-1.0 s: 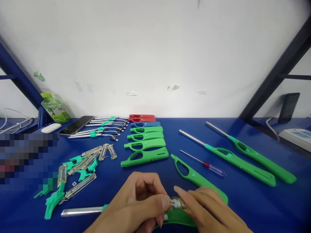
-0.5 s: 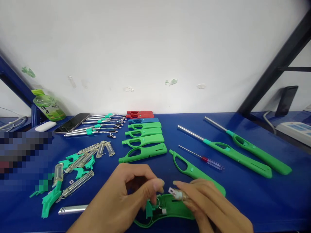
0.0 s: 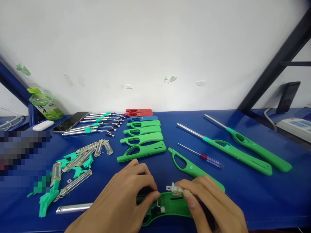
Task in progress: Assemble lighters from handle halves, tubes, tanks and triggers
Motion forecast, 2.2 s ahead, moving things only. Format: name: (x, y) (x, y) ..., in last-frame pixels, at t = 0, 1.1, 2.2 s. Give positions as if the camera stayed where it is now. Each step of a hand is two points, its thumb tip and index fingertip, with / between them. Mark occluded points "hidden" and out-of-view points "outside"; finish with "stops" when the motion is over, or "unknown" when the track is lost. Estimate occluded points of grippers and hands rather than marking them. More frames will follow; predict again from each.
clear fuel tank: (177, 190) (169, 196) (167, 196)
left hand: (157, 188)/(158, 198) (147, 194)/(160, 198) (153, 191)/(159, 198)
right hand: (184, 193)/(177, 187) (176, 197)/(168, 188) (178, 196)/(166, 188)

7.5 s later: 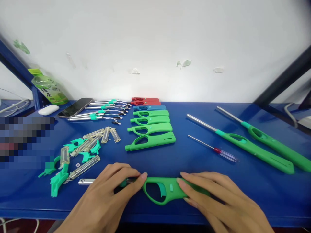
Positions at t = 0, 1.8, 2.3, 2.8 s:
green lighter body with metal tube: (163, 192) (174, 190) (171, 179) (170, 179)
green handle cover half: (174, 189) (185, 193) hidden hidden
left hand: (123, 182)/(150, 174) (136, 180)/(152, 171) (130, 182)/(149, 177) (112, 140)/(114, 141)

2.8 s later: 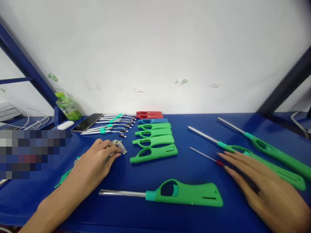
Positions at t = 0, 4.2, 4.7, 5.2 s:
green lighter body with metal tube: (175, 194) (160, 193) stops
red and purple screwdriver: (220, 163) hidden (261, 178) (248, 172)
left hand: (119, 152)/(121, 154) (210, 186)/(222, 192) (207, 184)/(217, 192) (209, 190)/(218, 187)

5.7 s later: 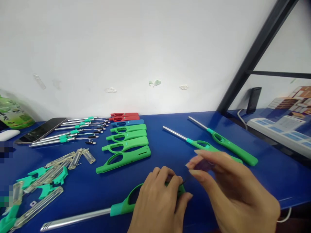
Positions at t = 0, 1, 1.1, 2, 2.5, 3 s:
green lighter body with metal tube: (130, 201) (142, 198) (142, 198) (151, 196) stops
red and purple screwdriver: (197, 168) (189, 179) (191, 176) (193, 186) (192, 184) (194, 179)
left hand: (180, 191)/(183, 184) (167, 197)/(176, 184) (163, 195)/(175, 181) (161, 195)/(169, 183) (161, 197)/(170, 183) (161, 198)/(170, 184)
right hand: (195, 167)/(196, 156) (191, 171)/(182, 160) (185, 172)/(180, 162) (193, 174)/(181, 165) (191, 173)/(185, 164) (187, 176)/(184, 166)

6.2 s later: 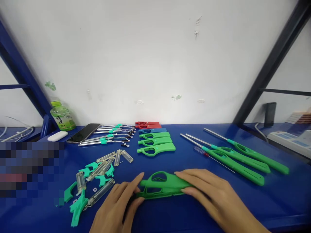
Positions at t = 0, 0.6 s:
green handle half, outer face showing: (166, 181) (195, 163)
green handle half, inner face showing: (163, 193) (161, 184)
left hand: (138, 195)/(142, 173) (119, 137)/(124, 140)
right hand: (185, 189)/(175, 173) (183, 195)/(173, 176)

